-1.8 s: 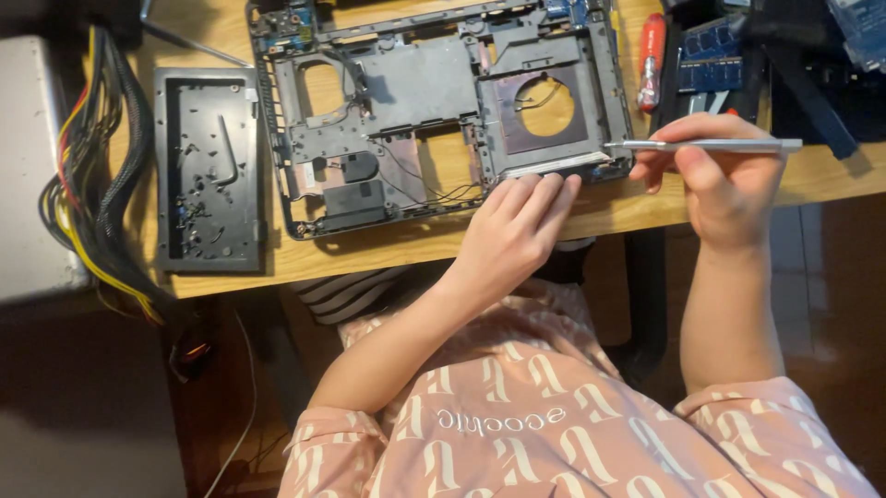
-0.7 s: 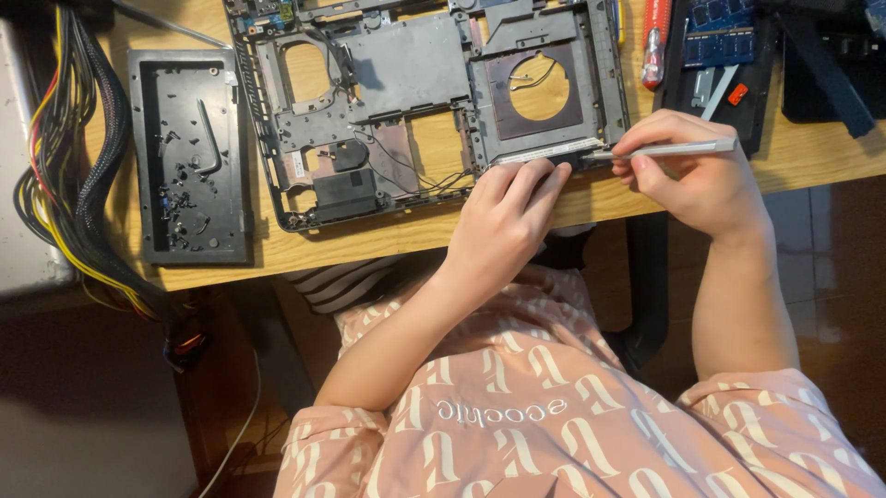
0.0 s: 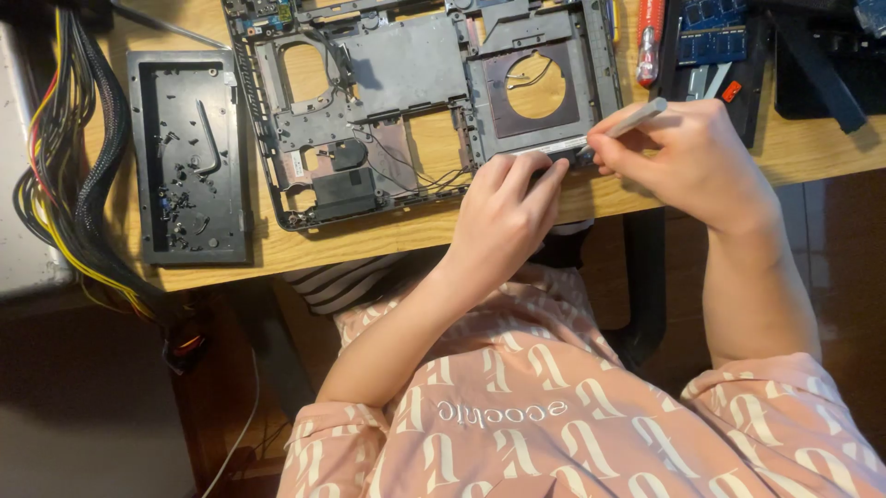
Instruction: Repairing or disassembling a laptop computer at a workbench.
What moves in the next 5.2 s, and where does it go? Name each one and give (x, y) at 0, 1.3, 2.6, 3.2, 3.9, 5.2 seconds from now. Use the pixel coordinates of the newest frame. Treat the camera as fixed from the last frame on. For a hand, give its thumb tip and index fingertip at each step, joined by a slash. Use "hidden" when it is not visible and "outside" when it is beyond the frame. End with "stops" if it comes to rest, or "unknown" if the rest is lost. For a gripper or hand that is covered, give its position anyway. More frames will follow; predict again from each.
silver precision screwdriver: (623, 126) hidden hidden (610, 137) (597, 145) (602, 63)
left hand: (549, 195)/(561, 158) (587, 166)/(583, 152) (574, 183)/(572, 158) (561, 230)/(563, 193) (563, 225)/(564, 188) (569, 236)/(573, 200)
right hand: (598, 142)/(598, 132) (603, 152)/(641, 135) (593, 161)/(609, 129) (608, 151)/(637, 123) (606, 151)/(652, 131) (611, 77)/(608, 72)

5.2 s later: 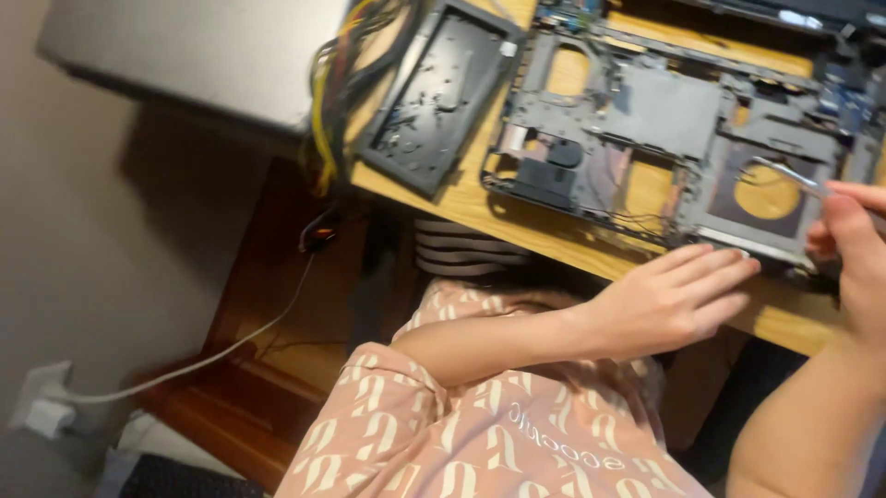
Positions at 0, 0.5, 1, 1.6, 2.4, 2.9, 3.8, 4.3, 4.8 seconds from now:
silver precision screwdriver: (820, 188) (821, 191) (822, 192) (838, 208) (846, 208) (837, 206) (813, 217) stops
left hand: (708, 321)/(736, 291) (376, 147)/(376, 139) (386, 126)/(392, 123) (367, 122)/(351, 128) (374, 144)/(387, 134) (374, 139)/(381, 136) (383, 112)/(379, 113) (376, 107)/(372, 102) (398, 115)/(411, 115)
right hand: (823, 204)/(818, 199) (838, 206)/(824, 199) (843, 208)/(825, 202) (865, 226)/(844, 217) (870, 245)/(841, 258) (860, 236)/(834, 236) (838, 232)/(817, 231) (818, 232)/(807, 231) (816, 232)/(808, 230)

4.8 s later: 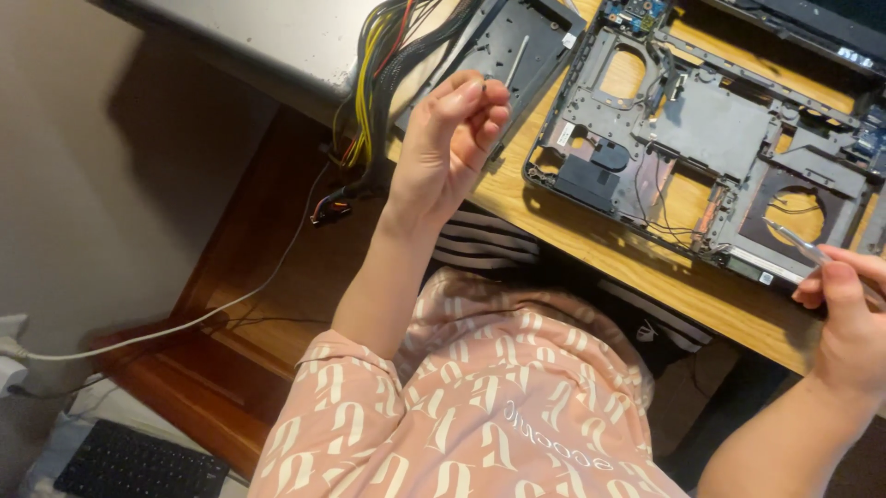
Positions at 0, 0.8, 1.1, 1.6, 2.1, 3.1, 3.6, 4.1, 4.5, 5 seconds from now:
silver precision screwdriver: (825, 259) (738, 299) (718, 305) (710, 305) (709, 309) (699, 308) (694, 306) (692, 304) (691, 305) (826, 312)
tiny black screw: (485, 86) (615, 221) (654, 263) (653, 265) (650, 270) (653, 280) (654, 279) (658, 279) (660, 283) (755, 266)
left hand: (471, 87)/(482, 90) (631, 245)/(639, 244) (638, 263)/(644, 261) (638, 266)/(646, 261) (637, 272)/(645, 265) (645, 285)/(651, 272) (648, 286)/(656, 269) (649, 287)/(657, 272) (651, 293)/(661, 275) (681, 288)/(706, 272)
right hand: (831, 268)/(822, 265) (746, 301)/(744, 291) (721, 311)/(723, 295) (708, 311)/(716, 292) (703, 315)/(711, 299) (690, 321)/(698, 302) (687, 315)/(691, 296) (686, 314)/(694, 291) (689, 313)/(687, 299) (828, 321)/(823, 307)

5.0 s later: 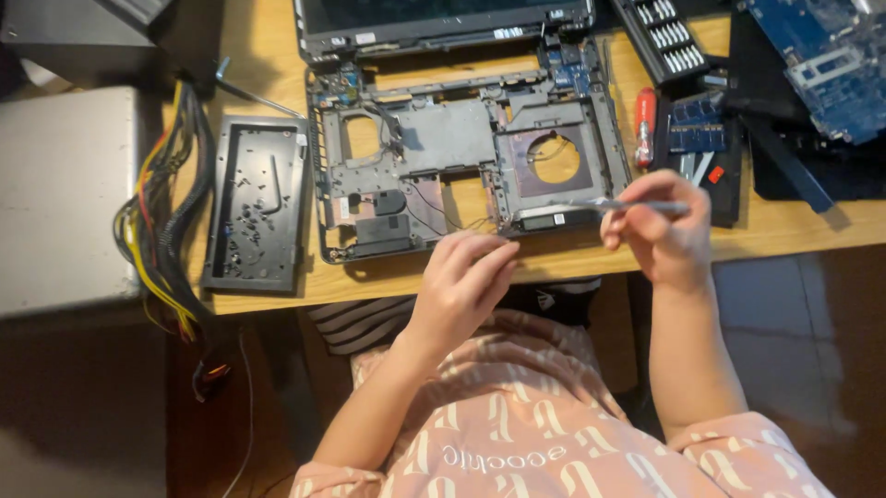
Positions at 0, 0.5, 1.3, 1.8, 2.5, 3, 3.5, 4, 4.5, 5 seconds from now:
silver precision screwdriver: (627, 206) (625, 178) (562, 194) (549, 205) (552, 195) hidden hidden hidden hidden (527, 215)
left hand: (508, 261)/(509, 242) (513, 272)/(526, 235) (515, 269)/(526, 228) (515, 273)/(526, 227) (524, 220)/(516, 208) (518, 229)/(517, 210) (519, 222)/(520, 213) (521, 227)/(516, 212) (516, 235)/(516, 193) (511, 247)/(480, 149)
right hand: (630, 213)/(625, 202) (633, 174)/(621, 179) (559, 192)/(559, 192) (539, 203)/(544, 200) (516, 205)/(558, 195) (522, 224)/(535, 208) (529, 217)/(524, 204) (518, 221)/(538, 210) (529, 218)/(542, 198) (544, 227)/(538, 213)

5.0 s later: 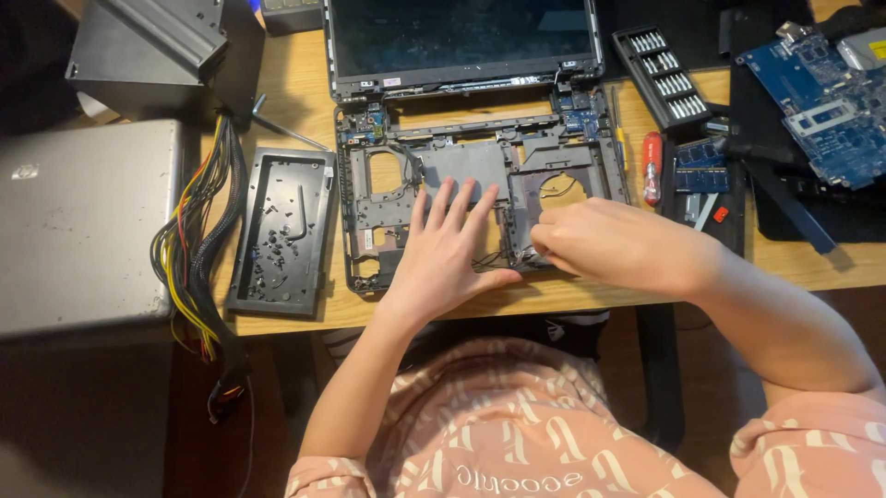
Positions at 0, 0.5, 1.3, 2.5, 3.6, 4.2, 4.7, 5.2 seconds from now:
silver precision screwdriver: (534, 250) (528, 247) (589, 198) (632, 170) (607, 160) stops
thin black speaker wire with white connector: (490, 255) (490, 255) (490, 255) (490, 255) (415, 245) (456, 224) (493, 206) (501, 198)
left hand: (519, 279)/(489, 186) (517, 272)/(487, 187) (521, 274)/(495, 203) (416, 241)/(423, 224) (418, 163)/(402, 152) (461, 262)/(462, 249) (487, 254)/(491, 236) (512, 249)/(515, 238)
right hand: (551, 261)/(545, 248) (544, 256)/(553, 249) (601, 221)/(589, 202) (628, 118)/(632, 124) (454, 220)/(452, 213) (515, 203)/(507, 200) (546, 173)/(546, 159) (539, 166)/(531, 163)

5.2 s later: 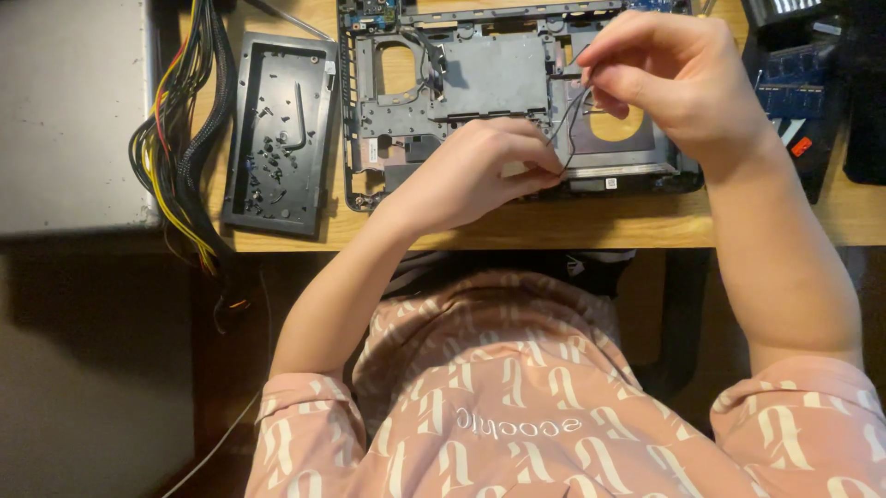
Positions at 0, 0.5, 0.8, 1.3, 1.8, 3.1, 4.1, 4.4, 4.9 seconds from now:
thin black speaker wire with white connector: (568, 122) (528, 101) (530, 115) (546, 136) (555, 146) (449, 209) stops
left hand: (551, 184)/(557, 171) (561, 157)/(558, 137) (563, 177)/(564, 162) (546, 181)/(555, 156) (416, 213)/(434, 163) (458, 225)/(455, 201) (462, 223)/(459, 203) (463, 223)/(462, 201) (467, 224)/(466, 200)
right hand: (600, 79)/(591, 74) (560, 135)/(560, 96) (549, 137)/(529, 80) (566, 139)/(560, 128) (586, 115)/(594, 109) (517, 213)/(504, 202) (509, 213)/(497, 196) (497, 211)/(495, 196) (496, 214)/(495, 199)

